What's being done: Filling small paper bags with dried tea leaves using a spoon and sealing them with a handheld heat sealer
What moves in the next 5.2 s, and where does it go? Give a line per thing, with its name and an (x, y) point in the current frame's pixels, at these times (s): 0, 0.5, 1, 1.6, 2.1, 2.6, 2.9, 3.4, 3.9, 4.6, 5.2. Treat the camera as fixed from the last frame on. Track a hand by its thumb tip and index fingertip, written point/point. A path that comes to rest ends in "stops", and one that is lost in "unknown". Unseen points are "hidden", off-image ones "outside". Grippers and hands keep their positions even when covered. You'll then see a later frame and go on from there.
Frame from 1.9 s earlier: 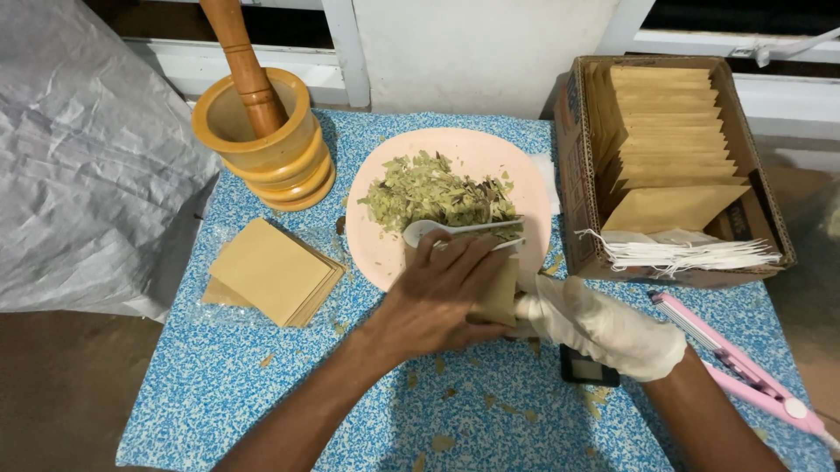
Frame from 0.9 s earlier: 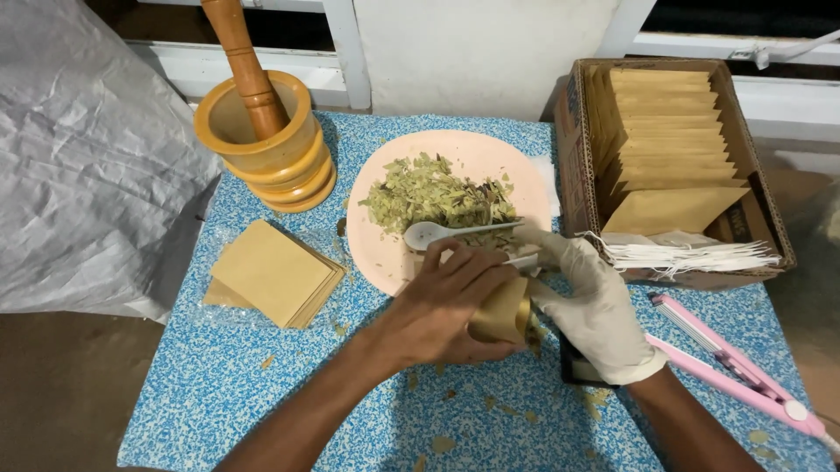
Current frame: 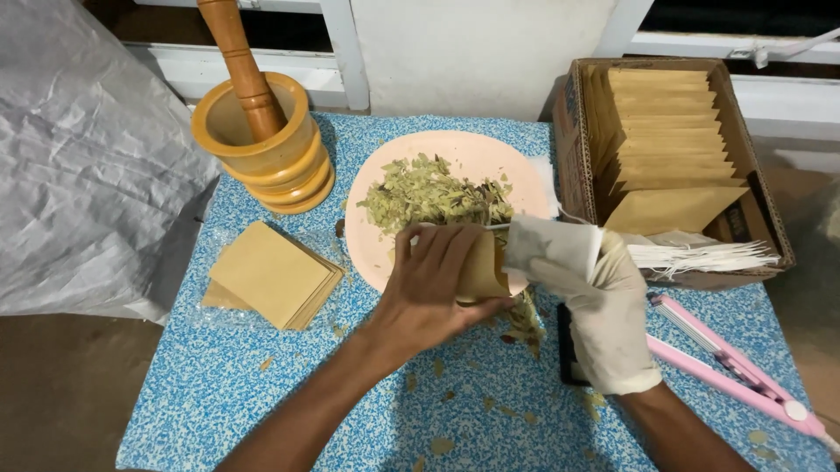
brown paper pouch: (472, 266) (470, 263) (471, 265) (474, 269) (480, 278) (483, 280) (483, 280) (487, 283) (489, 284) (494, 290) (480, 271)
white tea bag: (553, 250) (534, 263) (527, 258) (519, 265) (524, 279) (525, 286) (522, 286) (521, 287) (518, 291) (515, 279) (512, 270)
left hand: (514, 308)/(479, 233) (507, 302)/(473, 227) (508, 305)/(475, 228) (512, 313)/(482, 234) (515, 320)/(489, 239) (516, 323)/(492, 242) (506, 312)/(496, 240) (510, 311)/(502, 245) (507, 314)/(501, 249) (511, 318)/(504, 254) (507, 312)/(491, 233)
right hand: (537, 268)/(553, 234) (511, 286)/(538, 252) (530, 265)/(528, 240) (517, 282)/(523, 255) (530, 271)/(527, 246) (528, 279)/(519, 258) (514, 281)/(514, 255) (509, 283)/(508, 263) (490, 293)/(496, 265) (492, 301)/(488, 281) (514, 280)/(522, 245)

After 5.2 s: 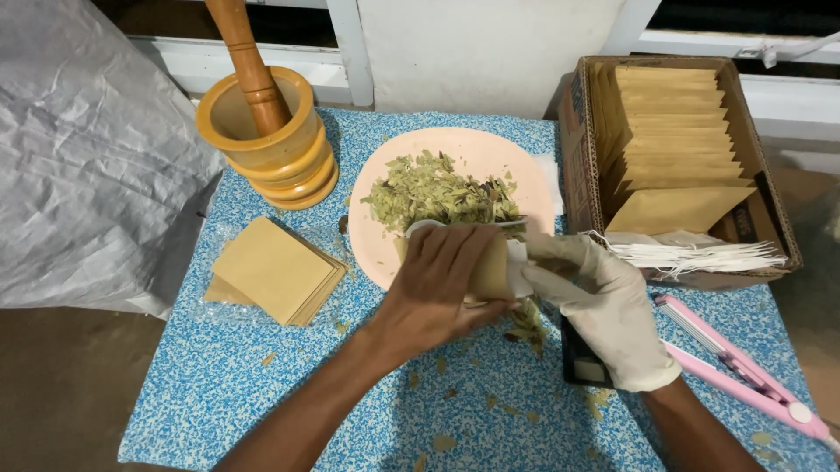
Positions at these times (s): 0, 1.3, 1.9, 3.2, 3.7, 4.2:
brown paper pouch: (484, 269) (477, 290) (486, 302) (484, 286) (481, 274) (496, 270)
left hand: (512, 310)/(496, 231) (504, 344)/(500, 249) (507, 352)/(511, 264) (512, 338)/(509, 244) (505, 329)/(495, 231) (513, 327)/(496, 225)
right hand: (518, 278)/(527, 243) (501, 383)/(511, 323) (497, 379)/(532, 343) (516, 348)/(498, 297) (517, 301)/(514, 286) (502, 305)/(503, 274)

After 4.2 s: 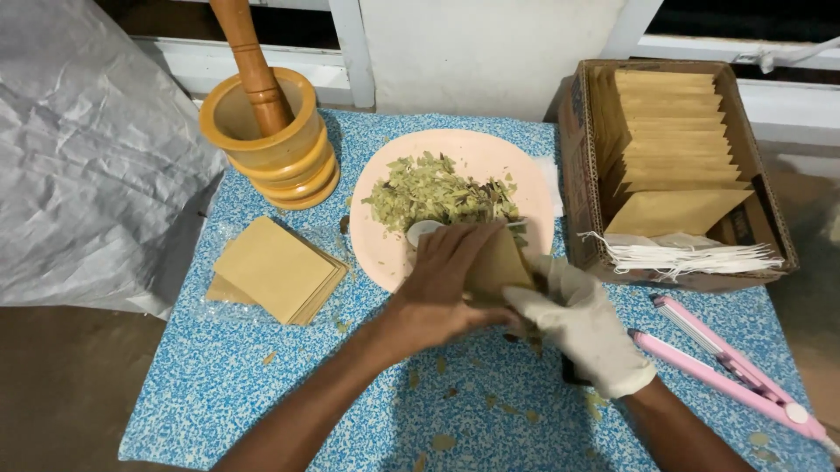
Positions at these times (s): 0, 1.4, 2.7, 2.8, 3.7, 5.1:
brown paper pouch: (496, 270) (498, 314) (499, 284) (501, 281) (508, 287) (493, 304)
pink handheld heat sealer: (738, 375) (738, 375) (738, 375) (738, 375) (706, 359) (542, 264)
left hand: (512, 327)/(496, 226) (491, 266)/(486, 284) (486, 258)/(488, 264) (486, 255)/(485, 259) (490, 263)/(493, 254) (486, 268)/(499, 271)
right hand: (501, 305)/(503, 275) (495, 284)/(502, 260) (518, 264)/(527, 242) (509, 256)/(520, 231) (666, 374)/(703, 306) (523, 289)/(535, 257)

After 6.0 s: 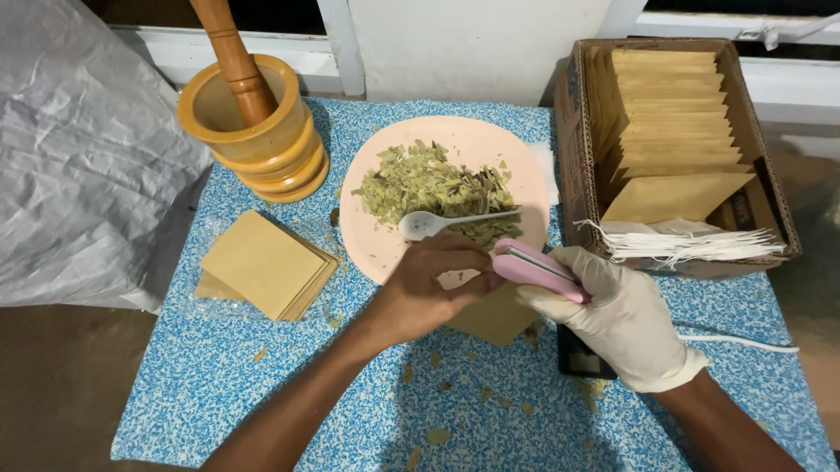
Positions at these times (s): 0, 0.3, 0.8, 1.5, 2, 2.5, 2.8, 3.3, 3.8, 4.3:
brown paper pouch: (499, 309) (499, 309) (499, 310) (501, 310) (507, 296) stops
pink handheld heat sealer: (542, 271) (541, 272) (542, 273) (546, 274) (553, 265) stops
left hand: (495, 288)/(500, 271) (496, 288)/(504, 269) (497, 286)/(502, 271) (500, 286)/(502, 275) (498, 285)/(498, 279) (501, 292)/(505, 278) (502, 293)/(506, 278) (503, 297)/(485, 289) (503, 299)/(503, 279) (504, 296)/(502, 279)
right hand: (528, 294)/(537, 261) (529, 296)/(539, 264) (527, 296)/(530, 265) (532, 298)/(543, 267) (534, 280)/(537, 255) (538, 281)/(536, 250) stops

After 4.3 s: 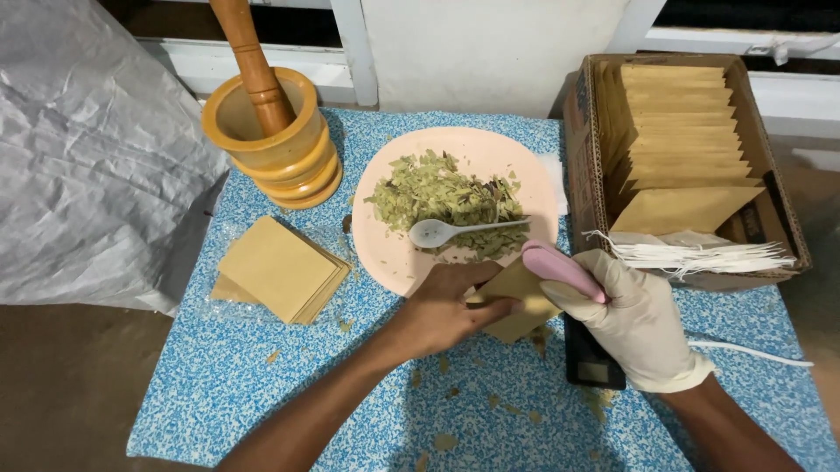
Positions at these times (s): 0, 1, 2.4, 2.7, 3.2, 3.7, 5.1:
brown paper pouch: (517, 300) (531, 285) (531, 291) (521, 300) (518, 304) (520, 303) (525, 303)
pink handheld heat sealer: (566, 271) (591, 254) (586, 261) (566, 273) stops
left hand: (515, 304)/(512, 287) (500, 283)/(502, 273) (501, 288)/(501, 284) (504, 288)/(503, 283) (506, 288)/(506, 284) (508, 287)/(505, 284) (512, 288)/(505, 294)
right hand: (551, 292)/(560, 274) (579, 266)/(581, 270) (573, 274)/(575, 276) (553, 293)/(561, 283) (551, 288)/(565, 283) (551, 286)/(560, 280) (552, 288)/(554, 283)

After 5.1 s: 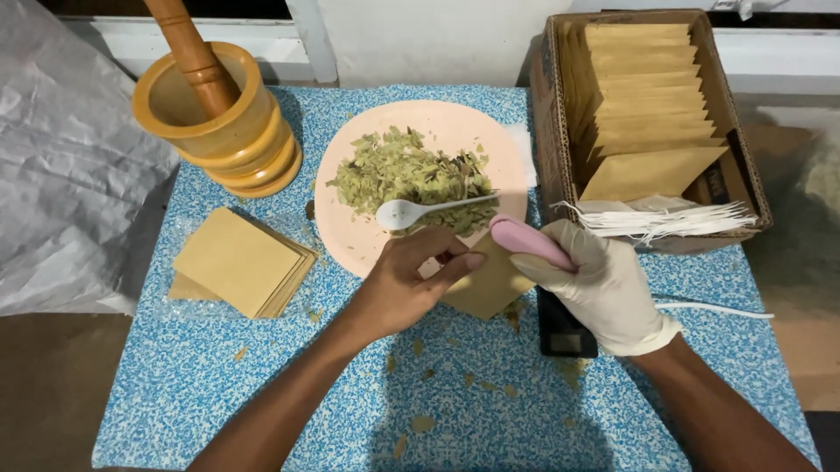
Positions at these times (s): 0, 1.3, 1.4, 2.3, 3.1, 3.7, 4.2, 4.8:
left hand: (477, 265)/(471, 272) (475, 265)/(474, 266) (475, 265)/(472, 266) (477, 265)/(474, 266) (474, 258)/(468, 270) (470, 254)/(482, 252) (469, 256)/(473, 257) (472, 255)/(474, 254)
right hand: (520, 262)/(521, 257) (524, 258)/(536, 245) (523, 257)/(537, 248) (520, 259)/(523, 249) (510, 257)/(527, 250) (509, 259)/(526, 253) (508, 257)/(523, 250) (517, 255)/(533, 247)

